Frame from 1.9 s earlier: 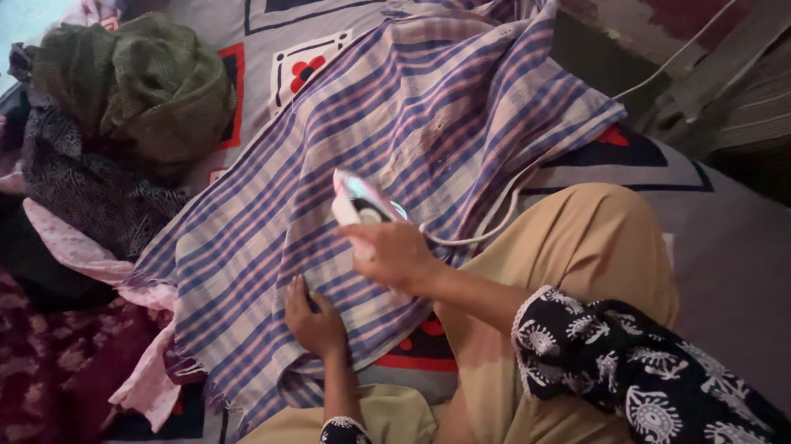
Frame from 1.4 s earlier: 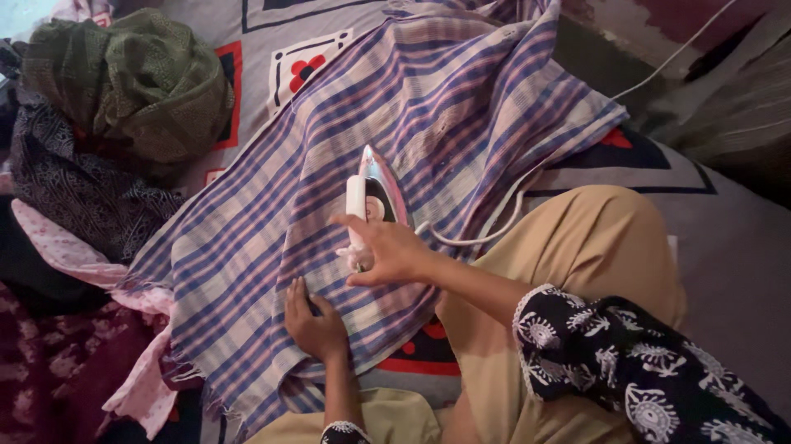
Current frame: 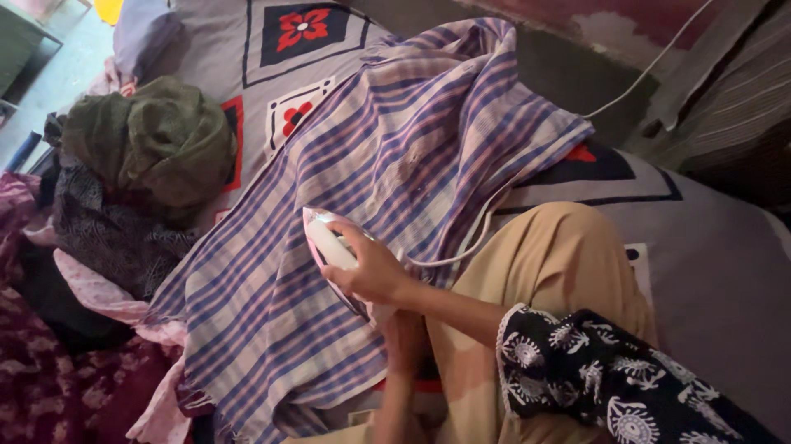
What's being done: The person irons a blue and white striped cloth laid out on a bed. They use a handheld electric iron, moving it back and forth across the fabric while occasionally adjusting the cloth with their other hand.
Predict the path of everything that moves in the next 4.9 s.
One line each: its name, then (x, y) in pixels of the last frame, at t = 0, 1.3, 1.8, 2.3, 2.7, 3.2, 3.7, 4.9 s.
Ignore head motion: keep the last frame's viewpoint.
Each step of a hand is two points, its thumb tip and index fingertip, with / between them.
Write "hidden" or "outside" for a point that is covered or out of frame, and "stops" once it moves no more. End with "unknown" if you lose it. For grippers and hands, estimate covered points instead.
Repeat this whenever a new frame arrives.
white and pink electric iron: (346, 257) (347, 255) (346, 248) (329, 297) (370, 255) (358, 249) (341, 314) (317, 276)
blue and white striped cloth: (365, 216) (366, 209) (375, 212) (366, 223) (370, 221) (361, 221) (357, 232) (365, 233)
left hand: (436, 314)/(415, 288) (419, 309)/(412, 294) (490, 237)/(493, 224) (480, 244)/(488, 233) (456, 329)/(453, 312) (409, 369)/(407, 361) (388, 357)/(387, 351) (298, 280)/(310, 275)
right hand: (325, 268)/(329, 221) (320, 276)/(320, 229) (319, 279)/(318, 228) (322, 333)/(299, 290) (347, 272)/(341, 233) (351, 295)/(333, 233) (351, 333)/(310, 305) (382, 324)/(378, 297)

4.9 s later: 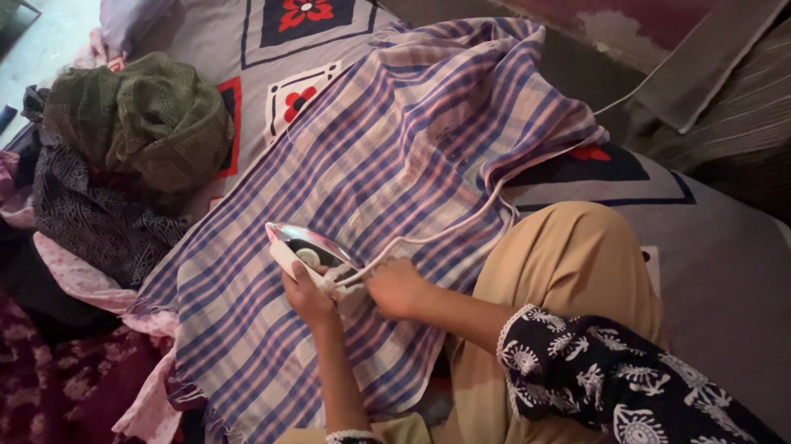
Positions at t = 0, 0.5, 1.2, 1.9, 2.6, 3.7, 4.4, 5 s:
white and pink electric iron: (313, 260) (322, 256) (329, 266) (330, 267) (319, 256) (318, 256) (317, 258) (314, 270)
left hand: (293, 264)/(305, 259) (300, 255)/(295, 239) (309, 263)/(301, 249) (310, 265)/(299, 253) (296, 248)/(292, 241) (300, 252)/(289, 243) (299, 256)/(292, 244) (302, 278)/(315, 274)
right hand: (381, 310)/(376, 282) (387, 306)/(381, 288) (395, 318)/(387, 296) (391, 314)/(390, 298) (393, 306)/(388, 292) (383, 307)/(373, 283) (372, 317)/(345, 284) (371, 323)/(369, 301)

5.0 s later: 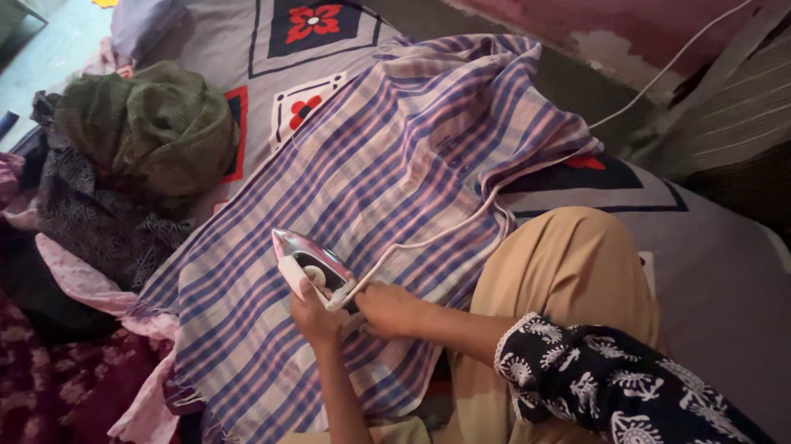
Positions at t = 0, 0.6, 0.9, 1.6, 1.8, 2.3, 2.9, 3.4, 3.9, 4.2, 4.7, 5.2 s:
white and pink electric iron: (314, 273) (316, 266) (324, 283) (322, 249) (316, 241) (332, 273) (325, 268) (335, 274) (310, 242) (321, 263) (328, 264) (335, 274)
left hand: (302, 280)/(315, 277) (290, 257)/(307, 258) (305, 280)/(319, 284) (296, 236)/(312, 241) (290, 229)/(308, 233) (312, 269)/(325, 270) (303, 253)/(319, 259) (312, 266)/(329, 276) (284, 223)/(302, 232) (296, 252)/(311, 260) (303, 258)/(320, 264) (315, 265)/(329, 271)
right hand: (368, 326)/(367, 305) (370, 318)/(356, 277) (372, 320)/(352, 291) (386, 285)/(371, 247) (384, 271)/(377, 226) (384, 278)/(374, 233) (382, 283)/(372, 237) (387, 296)/(374, 252) (386, 299)/(369, 254) (385, 299)/(367, 257) (388, 300)/(371, 258) (388, 303)/(372, 262)

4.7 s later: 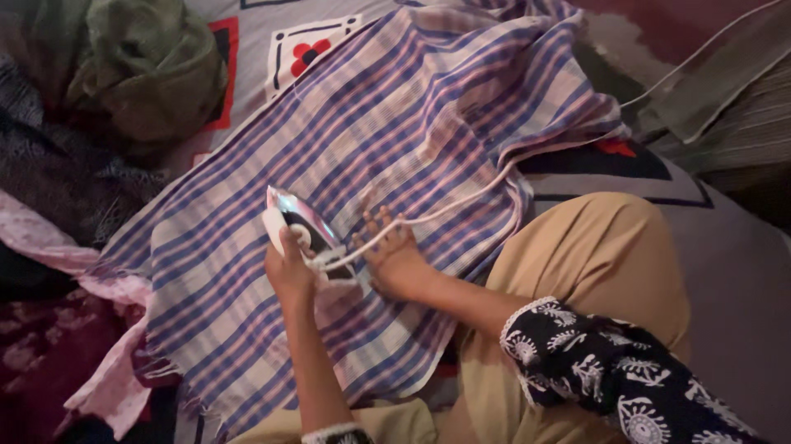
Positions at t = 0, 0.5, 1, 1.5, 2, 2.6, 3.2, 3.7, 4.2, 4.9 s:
white and pink electric iron: (309, 238) (317, 249) (314, 221) (299, 209) (331, 243) (349, 213) (353, 211) (348, 211) (349, 221) (341, 234)
left hand: (282, 230)/(300, 238) (296, 239)/(310, 246) (288, 203)/(304, 213) (274, 193)/(289, 206) (308, 228)/(325, 237) (331, 201)/(342, 212) (333, 202)/(347, 210) (330, 200)/(345, 213) (330, 215)/(348, 227) (323, 231)/(341, 242)
right hand: (373, 281)/(356, 235) (372, 283)/(357, 239) (373, 281)/(356, 237) (375, 272)/(375, 225) (377, 239)/(392, 197) (385, 228)/(389, 198) (393, 220)/(394, 186) (388, 226)/(391, 189) (393, 244)/(382, 203) (378, 278)/(350, 230)

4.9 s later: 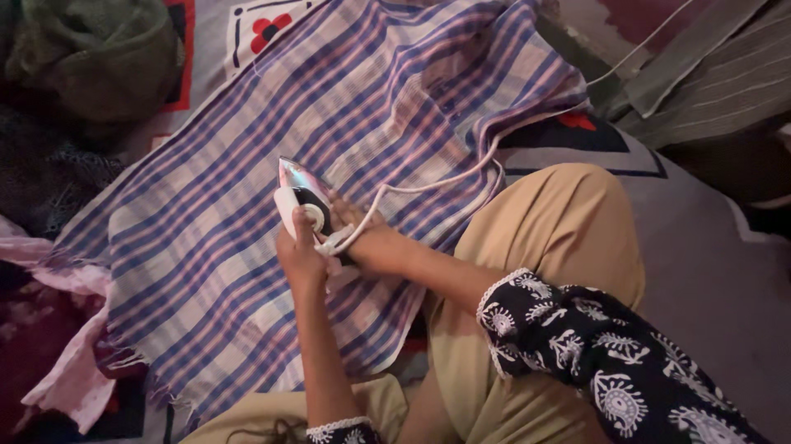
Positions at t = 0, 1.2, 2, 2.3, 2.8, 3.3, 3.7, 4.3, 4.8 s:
white and pink electric iron: (314, 213) (302, 218) (295, 233) (297, 219) (293, 235) (269, 206) (277, 239) (264, 209) (295, 247)
left hand: (296, 211)/(315, 223) (287, 211)/(303, 219) (276, 228)/(297, 233) (281, 212)/(300, 220) (275, 231)/(293, 239) (251, 188)/(271, 202) (267, 245)/(281, 253) (236, 185)/(252, 203) (273, 237)/(293, 251)
right hand: (353, 258)/(323, 211) (319, 283)/(301, 224) (322, 298)/(293, 247) (320, 285)/(297, 233) (328, 291)/(297, 248) (330, 265)/(305, 224) (332, 281)/(309, 237) (341, 261)/(323, 232) (343, 265)/(327, 238)

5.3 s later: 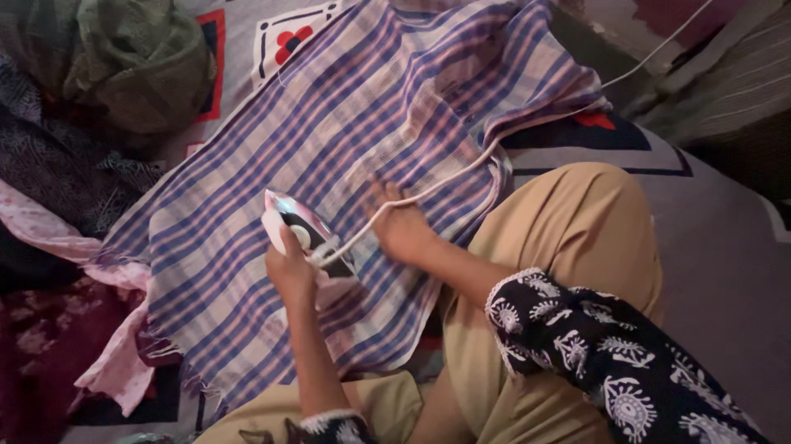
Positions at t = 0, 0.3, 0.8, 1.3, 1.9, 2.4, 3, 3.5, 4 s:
white and pink electric iron: (307, 242) (335, 279) (313, 248) (333, 264) (334, 265) (317, 244) (327, 252) (320, 248) (312, 232)
left hand: (285, 227)/(300, 240) (314, 264)/(330, 278) (288, 229)/(302, 245) (306, 247)/(323, 262) (310, 248)/(325, 264) (293, 228)/(309, 243) (303, 239)/(318, 252) (298, 238)/(313, 249) (283, 214)/(300, 227)
right hand: (380, 226)/(365, 197) (383, 252)/(367, 204) (378, 262)/(358, 215) (371, 268)/(358, 224) (369, 271)/(358, 228) (376, 274)/(357, 229) stops

